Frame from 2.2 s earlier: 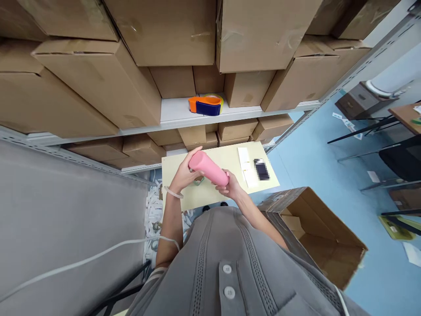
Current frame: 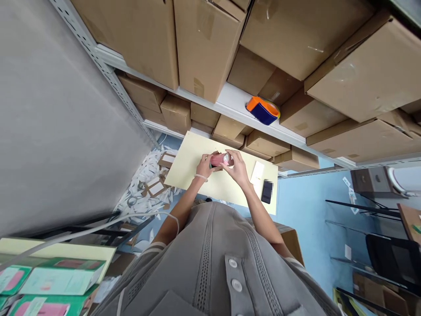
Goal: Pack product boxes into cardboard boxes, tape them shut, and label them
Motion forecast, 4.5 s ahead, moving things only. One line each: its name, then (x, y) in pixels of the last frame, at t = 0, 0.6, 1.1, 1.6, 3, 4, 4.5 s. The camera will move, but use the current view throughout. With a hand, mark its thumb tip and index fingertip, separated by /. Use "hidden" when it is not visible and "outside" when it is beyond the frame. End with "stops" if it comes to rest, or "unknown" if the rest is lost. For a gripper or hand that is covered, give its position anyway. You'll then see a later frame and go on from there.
green and white product box: (213, 163) (212, 163) (212, 163) (214, 163) (208, 158) (204, 154) (204, 154)
left hand: (214, 170)/(214, 157) (215, 170)/(214, 155) (215, 169)/(213, 156) (216, 171)/(211, 151) (207, 159)/(203, 152) (123, 284)/(94, 286) unknown
right hand: (222, 163)/(225, 151) (212, 164)/(211, 152) (213, 163)/(211, 155) (221, 164)/(221, 156) (214, 155)/(212, 155) (216, 190)/(213, 177) (175, 243)/(167, 219)

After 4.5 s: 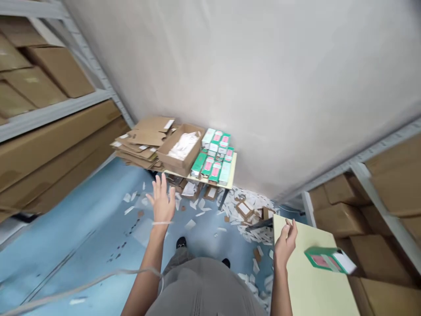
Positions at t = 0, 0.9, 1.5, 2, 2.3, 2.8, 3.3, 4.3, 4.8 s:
small brown cardboard shipping box: (151, 131) (151, 131) (148, 130) (149, 112) (167, 121) (200, 210) outside outside outside
right hand: (287, 228)/(293, 221) (147, 144)/(148, 140) (139, 146)/(141, 132) (145, 123)/(148, 118) (159, 129)/(168, 132) (192, 255)/(201, 250) outside outside outside

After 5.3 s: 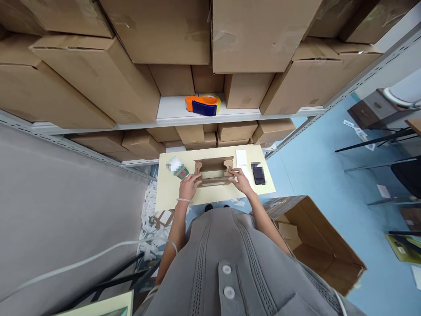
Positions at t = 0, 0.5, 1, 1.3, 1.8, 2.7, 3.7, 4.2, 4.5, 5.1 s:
left hand: (200, 181)/(202, 175) (200, 177)/(200, 173) (197, 174)/(196, 168) (197, 173)/(190, 160) (197, 175)/(195, 165) (198, 178)/(195, 167) (197, 177)/(201, 177) (205, 174)/(203, 178) (201, 180)/(195, 179) (199, 183)/(196, 182)
right hand: (229, 178)/(228, 172) (230, 172)/(228, 172) (233, 172)/(234, 162) (233, 172)/(236, 156) (233, 174)/(234, 162) (234, 176)/(236, 164) (233, 173)/(230, 173) (222, 175)/(225, 175) (231, 176)/(234, 176) (234, 180)/(236, 174)

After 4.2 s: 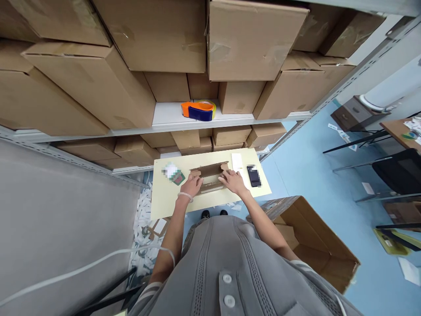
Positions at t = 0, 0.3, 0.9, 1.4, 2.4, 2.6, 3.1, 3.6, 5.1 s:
left hand: (202, 179)/(201, 183) (199, 185)/(193, 184) (197, 188)/(194, 186) (198, 189)/(195, 186) (200, 189)/(199, 185) (200, 188)/(199, 181) (201, 183)/(194, 179) stops
right hand: (220, 178)/(223, 178) (228, 179)/(231, 179) (232, 183)/(233, 177) (229, 185)/(229, 178) (230, 185)/(228, 180) (230, 185)/(228, 180) (230, 177)/(230, 173) (229, 175)/(231, 170) (208, 189)/(210, 175)

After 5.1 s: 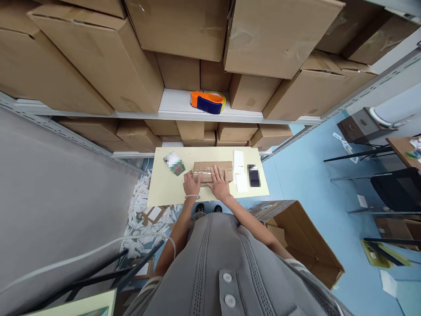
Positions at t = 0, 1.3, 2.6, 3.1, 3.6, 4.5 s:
orange and blue tape dispenser: (208, 103) (204, 103) (225, 164) (225, 165) (225, 166) (221, 166)
left hand: (199, 175)/(192, 170) (206, 183)/(208, 171) (210, 160)/(213, 161) unknown
right hand: (208, 183)/(212, 169) (209, 106)/(211, 101) (232, 151)/(240, 162) (230, 152)/(239, 163) (231, 153)/(239, 163) (225, 154)/(235, 164)

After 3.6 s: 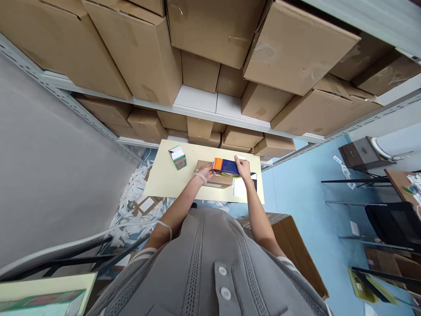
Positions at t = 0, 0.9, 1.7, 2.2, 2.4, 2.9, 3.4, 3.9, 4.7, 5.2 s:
orange and blue tape dispenser: (227, 167) (224, 167) (212, 168) (211, 169) (214, 169) (253, 177) (252, 178) (250, 178) (257, 169) (222, 106)
left hand: (215, 163)/(214, 163) (205, 162)/(201, 162) (197, 172)/(195, 171) (205, 169)/(205, 163) stops
right hand: (236, 156)/(241, 167) (230, 155)/(237, 167) (218, 157)/(226, 168) (216, 157)/(224, 169) (216, 156)/(224, 168) (258, 163)/(264, 176) (256, 168)/(260, 177) (254, 168)/(256, 173) (268, 159)/(264, 172) (225, 106)/(228, 107)

